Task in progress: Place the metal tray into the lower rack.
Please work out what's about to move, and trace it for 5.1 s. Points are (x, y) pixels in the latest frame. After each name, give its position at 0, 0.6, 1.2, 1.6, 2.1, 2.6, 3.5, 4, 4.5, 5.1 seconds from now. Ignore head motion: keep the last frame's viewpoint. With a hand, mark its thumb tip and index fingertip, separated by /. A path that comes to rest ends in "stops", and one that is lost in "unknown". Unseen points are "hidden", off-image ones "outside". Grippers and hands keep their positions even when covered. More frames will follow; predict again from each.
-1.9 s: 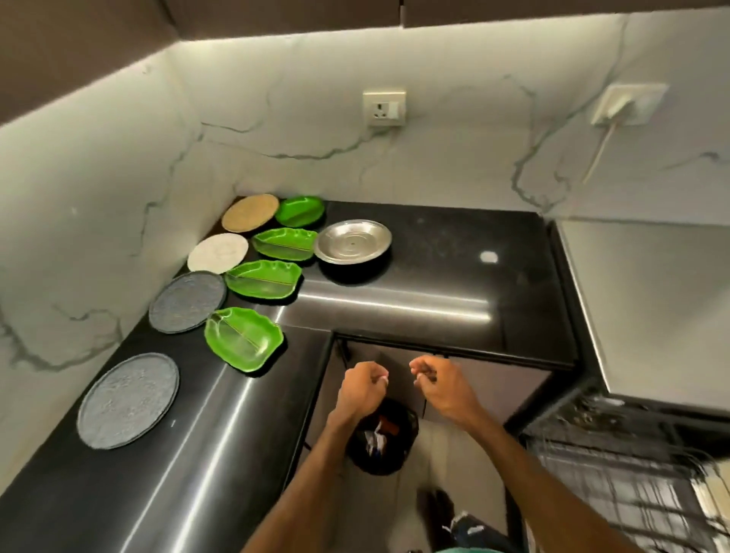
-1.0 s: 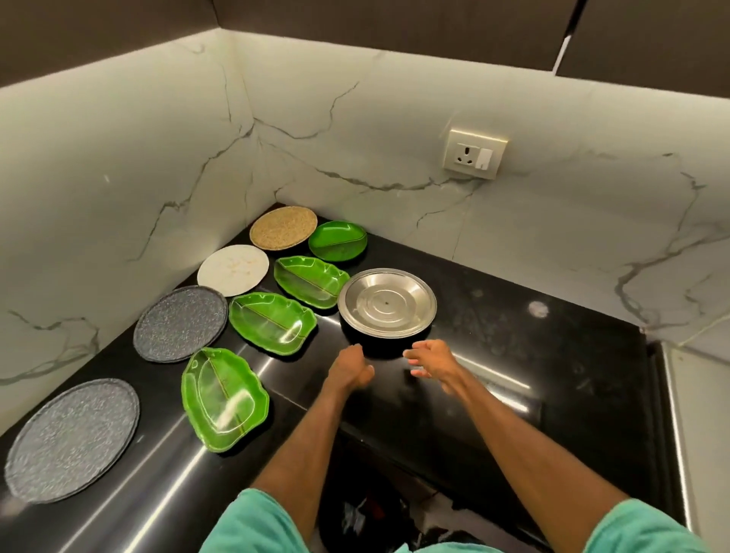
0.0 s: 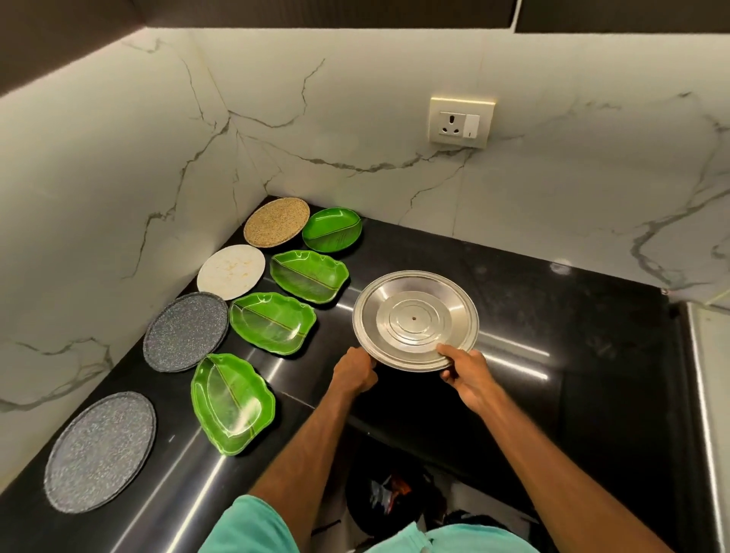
round metal tray: (415, 320) (502, 536) outside outside outside outside outside outside outside outside
left hand: (370, 371)/(367, 362) outside outside outside outside outside outside outside outside outside
right hand: (435, 348)/(438, 345) outside outside outside outside unknown

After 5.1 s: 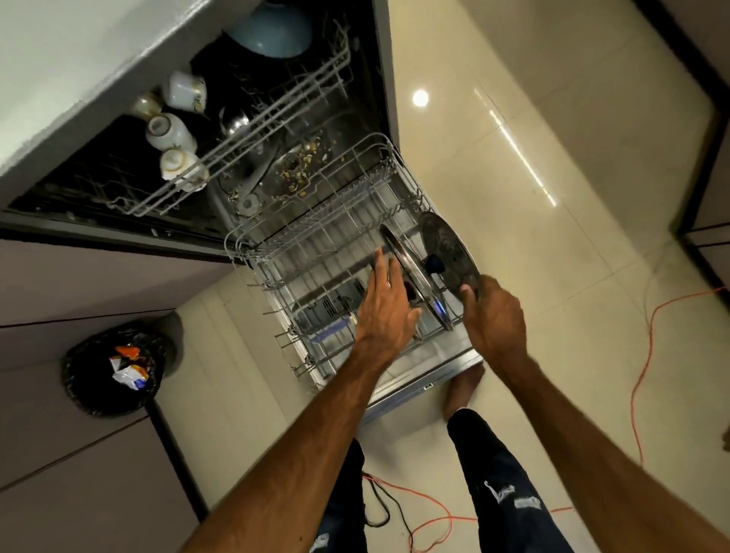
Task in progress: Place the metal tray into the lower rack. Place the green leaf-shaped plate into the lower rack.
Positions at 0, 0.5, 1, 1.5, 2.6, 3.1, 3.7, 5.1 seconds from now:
round metal tray: (449, 255) (466, 251) stops
left hand: (425, 307)/(389, 254) (236, 465)/(248, 410) outside outside outside outside outside outside
right hand: (469, 285)/(475, 288) (246, 436)/(257, 452) outside outside outside outside outside outside

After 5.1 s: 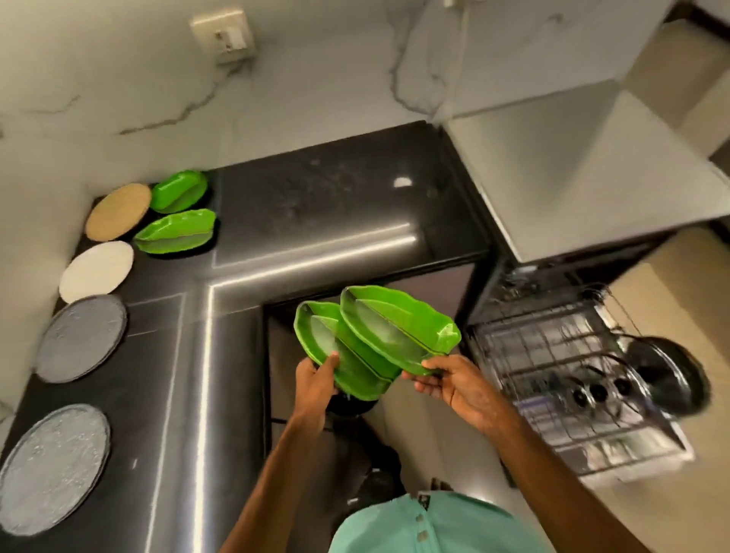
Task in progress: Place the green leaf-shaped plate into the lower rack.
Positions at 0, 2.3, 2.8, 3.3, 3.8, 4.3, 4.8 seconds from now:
green leaf-shaped plate: (340, 353) (544, 321) (545, 326) (533, 327) (533, 324) stops
green leaf-shaped plate: (398, 327) (561, 365) (562, 359) (562, 358) (536, 329) (529, 330) (530, 335)
left hand: (335, 355)/(342, 358) (522, 338)/(522, 335) (520, 338)/(521, 336) (521, 342)/(513, 339) (520, 343)/(516, 342) (517, 345)/(514, 341) (522, 342)/(520, 341)
right hand: (421, 365)/(411, 356) (561, 383)/(552, 377) (562, 377)/(556, 371) (563, 376)/(557, 369) (546, 351)/(541, 345) (539, 353)/(537, 346) (536, 353)/(535, 349)

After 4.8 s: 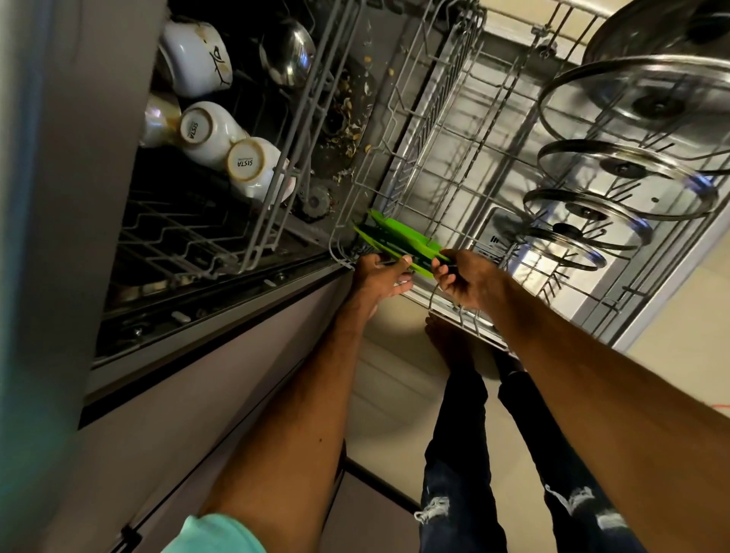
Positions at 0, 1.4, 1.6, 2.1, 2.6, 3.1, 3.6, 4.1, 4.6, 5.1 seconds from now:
right hand: (441, 256)/(434, 261) (449, 256)/(435, 257) (449, 254)/(433, 253) (457, 251)/(438, 242) (457, 263)/(442, 257) (474, 246)/(457, 240) (457, 272)/(437, 265) (449, 257)/(431, 250) (465, 283)/(455, 270) (460, 262)/(448, 255)

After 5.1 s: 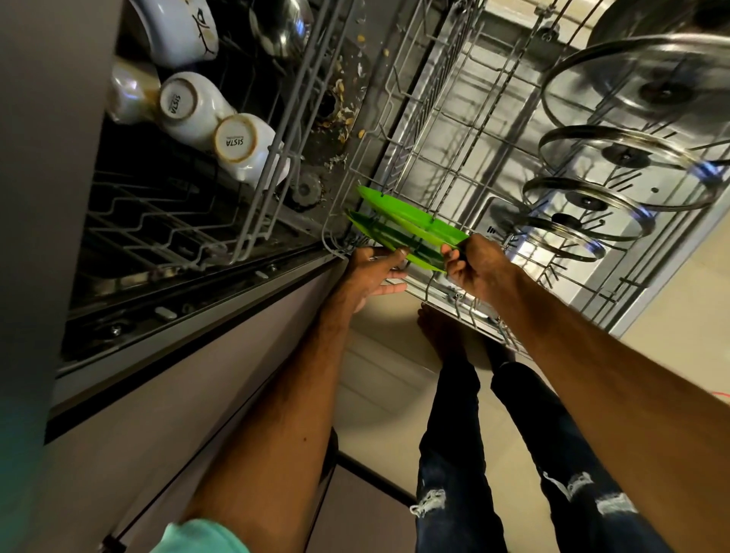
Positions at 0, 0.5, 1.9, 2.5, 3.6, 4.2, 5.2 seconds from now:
green leaf-shaped plate: (413, 218) (409, 206) (414, 200) stops
left hand: (406, 254)/(402, 262) (407, 250)/(404, 260) outside unknown
right hand: (459, 252)/(447, 245) (459, 238)/(440, 233) outside unknown

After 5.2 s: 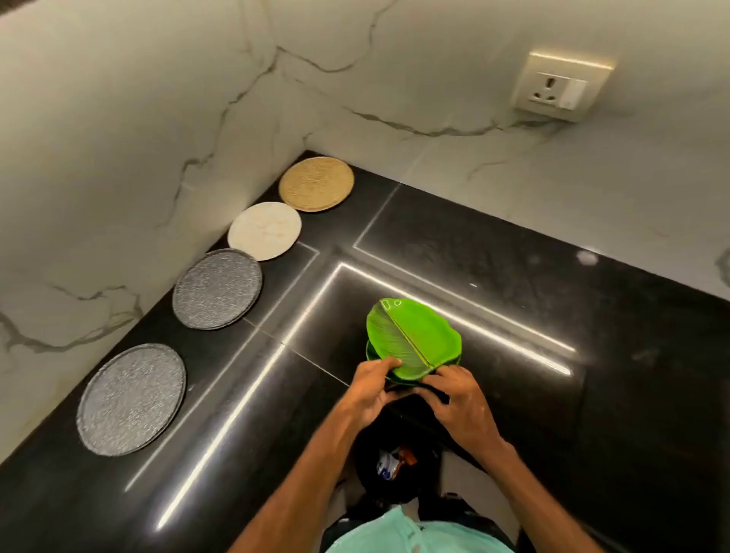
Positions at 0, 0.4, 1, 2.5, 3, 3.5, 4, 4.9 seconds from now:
green leaf-shaped plate: (413, 336) (435, 414) outside outside outside outside outside outside
round green plate: (408, 374) (391, 394) outside outside outside outside outside outside
left hand: (402, 366)/(408, 366) (408, 432)/(405, 447) outside outside outside outside outside outside
right hand: (418, 390)/(416, 387) (445, 475)/(467, 446) outside outside outside outside outside outside

